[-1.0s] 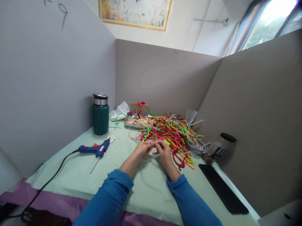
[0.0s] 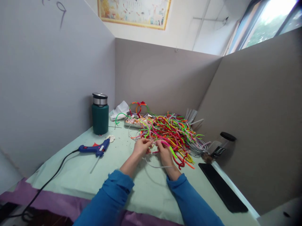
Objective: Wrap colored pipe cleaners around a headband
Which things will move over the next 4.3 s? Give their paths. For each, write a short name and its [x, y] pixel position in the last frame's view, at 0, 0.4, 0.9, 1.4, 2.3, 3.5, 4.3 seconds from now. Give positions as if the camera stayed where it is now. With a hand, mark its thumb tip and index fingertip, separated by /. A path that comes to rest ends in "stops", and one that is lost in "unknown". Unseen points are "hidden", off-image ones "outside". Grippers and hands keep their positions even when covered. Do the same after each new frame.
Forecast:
headband wrapped with pink and green pipe cleaners: [163, 144] [163, 144] [162, 144] [153, 139] [154, 143] [158, 143] [161, 144]
left hand: [155, 141]/[153, 144] [154, 146]/[156, 142] [155, 145]/[156, 146] [153, 138]/[154, 141] [153, 141]/[153, 144] [155, 142]/[151, 150] [151, 140]/[151, 143]

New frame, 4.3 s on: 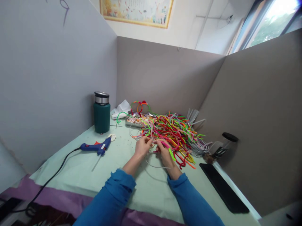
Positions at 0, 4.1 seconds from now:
left hand: [153, 140]/[152, 142] [155, 141]/[155, 149]

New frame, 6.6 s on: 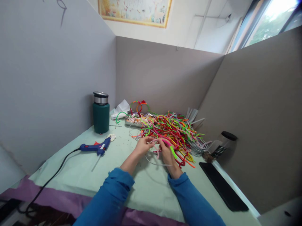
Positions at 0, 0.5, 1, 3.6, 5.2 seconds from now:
left hand: [154, 144]/[155, 141] [154, 142]/[155, 143] [154, 141]/[153, 146] [153, 141]/[153, 147] [152, 140]/[153, 144]

